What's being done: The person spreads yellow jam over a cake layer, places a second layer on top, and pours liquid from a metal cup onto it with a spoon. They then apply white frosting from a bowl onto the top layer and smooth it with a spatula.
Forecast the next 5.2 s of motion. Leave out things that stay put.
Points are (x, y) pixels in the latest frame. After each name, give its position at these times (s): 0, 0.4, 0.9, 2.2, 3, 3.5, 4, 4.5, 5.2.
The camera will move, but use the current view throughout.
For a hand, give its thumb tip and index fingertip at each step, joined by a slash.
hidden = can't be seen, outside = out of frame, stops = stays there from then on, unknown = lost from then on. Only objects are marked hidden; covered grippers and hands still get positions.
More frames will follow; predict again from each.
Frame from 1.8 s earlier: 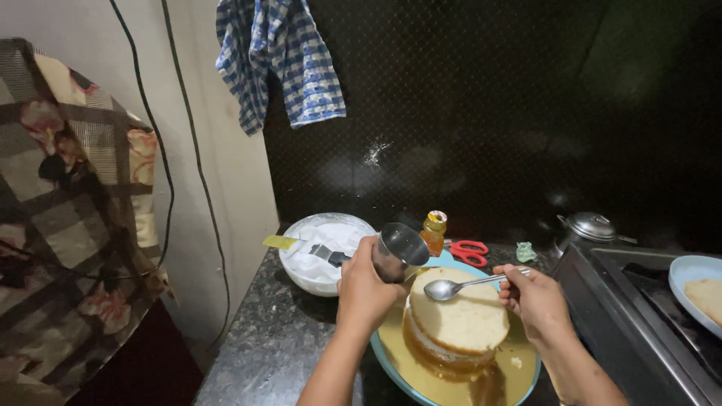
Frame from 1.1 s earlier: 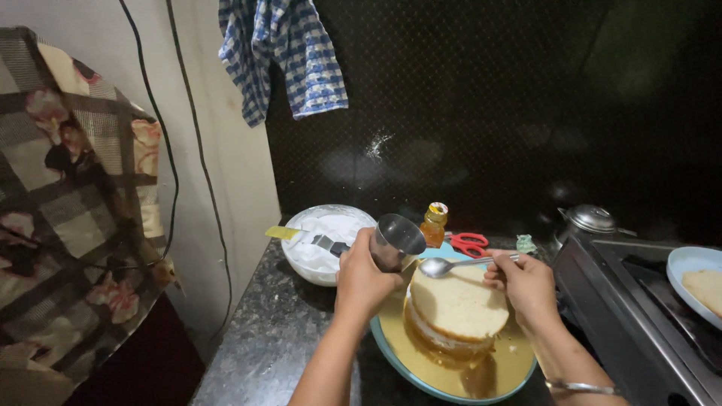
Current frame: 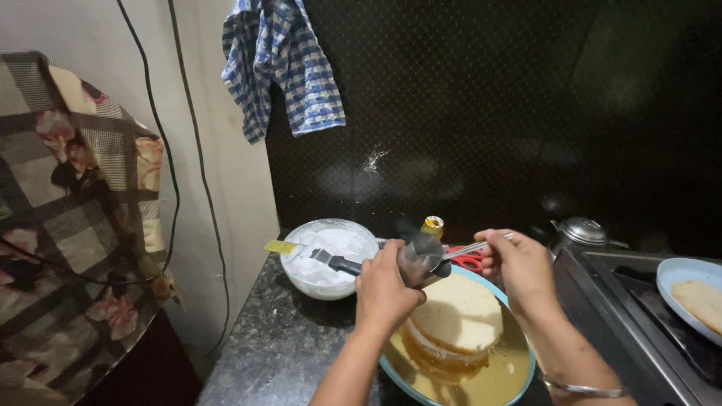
steel cup: (422, 261) (404, 265) (399, 264) (428, 259) (395, 255) (403, 255) (428, 260) (432, 255) (414, 254)
metal spoon: (466, 249) (486, 262) (487, 282) (471, 250) (496, 285) (501, 274) (499, 233) (498, 243) (510, 291)
left hand: (420, 296)/(404, 244) (406, 300)/(386, 253) (403, 299)/(381, 256) (427, 289)/(407, 240) (400, 289)/(375, 247) (407, 292)/(382, 247) (426, 289)/(405, 241) (433, 290)/(410, 243) (420, 290)/(392, 246)
right hand: (491, 234)/(479, 237) (526, 249)/(513, 253) (521, 273)/(509, 274) (508, 237)/(496, 239) (529, 275)/(520, 276) (531, 266)/(522, 267) (545, 218)/(531, 222) (546, 232)/(531, 235) (547, 282)/(535, 282)

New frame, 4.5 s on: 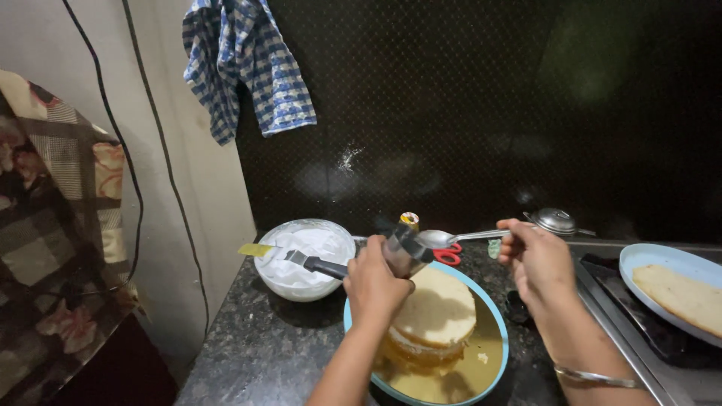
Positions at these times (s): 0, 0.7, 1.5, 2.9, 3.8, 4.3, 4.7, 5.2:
steel cup: (406, 251) (389, 251) (404, 255) (391, 255) (410, 261) (422, 261) (405, 259) (407, 261)
metal spoon: (472, 236) (487, 282) (493, 231) (498, 283) (475, 237) (487, 247) (508, 283) (518, 293)
left hand: (409, 285)/(384, 240) (396, 286)/(367, 244) (406, 289)/(380, 243) (397, 289)/(369, 246) (413, 291)/(393, 249) (419, 292)/(398, 248) (407, 293)/(381, 248) (411, 293)/(382, 250)
right hand: (516, 223)/(503, 226) (521, 272)/(510, 272) (536, 219)/(525, 222) (534, 271)/(523, 273) (511, 215)/(499, 222) (532, 232)/(518, 236) (542, 267)/(532, 271) (549, 271)/(538, 277)

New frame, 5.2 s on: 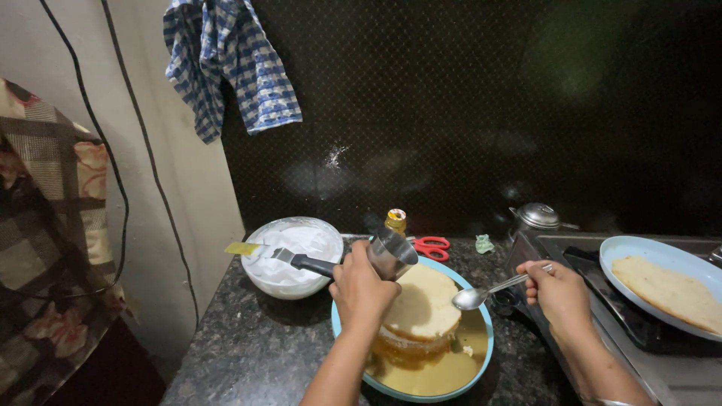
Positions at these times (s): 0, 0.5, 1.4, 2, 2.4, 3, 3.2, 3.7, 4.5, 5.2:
steel cup: (391, 256) (394, 254) (389, 259) (383, 258) (385, 259) (395, 263) (411, 267) (386, 264) stops
metal spoon: (500, 286) (489, 255) (488, 257) (503, 288) (493, 289) (457, 240) (438, 257) (484, 268) (496, 295) (503, 291)
left hand: (395, 288)/(367, 245) (395, 287)/(370, 246) (390, 292)/(365, 250) (387, 291)/(360, 250) (387, 290)/(361, 249) (396, 292)/(377, 250) (403, 298)/(384, 250) (387, 298)/(363, 255) stops
right hand: (530, 265)/(519, 271) (525, 245)/(512, 245) (524, 243)/(513, 247) (534, 266)/(525, 272) (523, 266)/(513, 272) (495, 219)/(484, 224) (446, 242)/(439, 247) (528, 251)/(515, 257) (529, 273)/(517, 280) (534, 266)/(522, 273)

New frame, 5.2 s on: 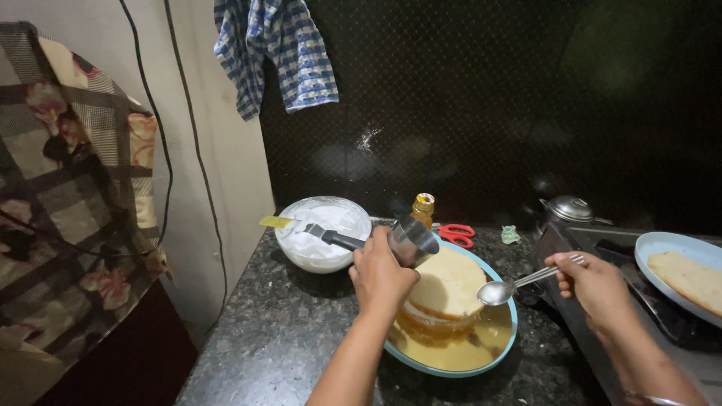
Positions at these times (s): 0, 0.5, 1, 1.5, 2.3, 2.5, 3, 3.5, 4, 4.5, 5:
steel cup: (412, 242) (439, 251) (403, 248) (402, 251) (405, 250) (412, 252) (407, 252) (384, 244) (385, 242) (391, 244) (410, 249)
metal spoon: (527, 280) (475, 238) (500, 257) (501, 276) (510, 265) (489, 235) (462, 241) (488, 269) (485, 276) (484, 238) (449, 238)
left hand: (411, 274)/(389, 233) (430, 280)/(415, 239) (402, 279)/(381, 242) (404, 285)/(379, 243) (407, 284)/(381, 243) (411, 284)/(390, 243) (403, 281)/(387, 242) (386, 276)/(361, 237) (388, 274)/(363, 235) (391, 275)/(368, 235) (404, 277)/(386, 234)
right hand: (561, 256)/(548, 263) (489, 224)/(479, 229) (543, 241)/(528, 248) (538, 262)/(526, 266) (544, 242)/(531, 249) (532, 214)/(518, 218) (498, 224)/(487, 229) (523, 255)/(511, 260) (520, 257)/(508, 263) (523, 231)/(510, 232) (474, 224)/(463, 228)

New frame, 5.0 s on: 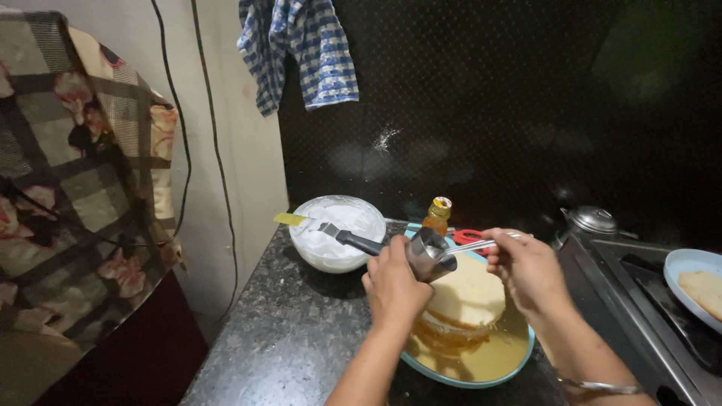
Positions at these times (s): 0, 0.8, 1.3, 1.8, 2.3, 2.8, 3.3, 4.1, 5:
steel cup: (430, 255) (398, 246) (395, 244) (401, 244) (403, 251) (391, 247) (391, 248) (392, 250) (400, 257)
metal spoon: (470, 246) (491, 277) (473, 265) (475, 224) (472, 235) (499, 280) (471, 267) (476, 254) (490, 259)
left hand: (422, 283)/(406, 238) (399, 278)/(375, 237) (392, 274)/(372, 236) (397, 270)/(375, 235) (399, 280)/(383, 242) (389, 277)/(368, 239) (390, 278)/(368, 240) (391, 282)/(370, 243) (397, 286)/(379, 248)
right hand: (498, 233)/(485, 236) (529, 265)/(516, 268) (507, 255)/(496, 257) (520, 216)/(507, 217) (512, 223)/(501, 226) (536, 265)/(525, 268) (504, 252)/(493, 256) (507, 239)/(497, 244) (532, 243)/(519, 248)

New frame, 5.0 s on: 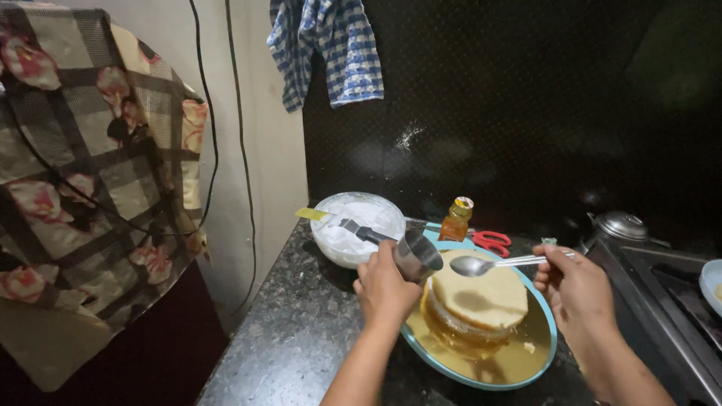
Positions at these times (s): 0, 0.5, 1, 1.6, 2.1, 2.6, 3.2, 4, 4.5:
steel cup: (416, 256) (415, 252) (412, 253) (414, 254) (433, 258) (439, 257) (421, 254) (474, 267) (438, 256)
metal spoon: (508, 262) (523, 287) (495, 275) (511, 282) (492, 243) (516, 253) (543, 294) (504, 261) (547, 281)
left hand: (412, 285)/(395, 246) (409, 282)/(392, 244) (409, 284)/(392, 246) (412, 284)/(392, 245) (426, 287)/(409, 244) (433, 288)/(416, 247) (422, 287)/(397, 243) (460, 299)/(449, 251) (429, 284)/(414, 246)
right hand: (552, 247)/(538, 252) (562, 267)/(550, 274) (527, 257)/(517, 263) (541, 257)/(529, 266) (527, 225)/(515, 230) (567, 238)/(552, 243) (585, 278)/(569, 282) (512, 246)/(501, 253) (599, 266)/(586, 270)

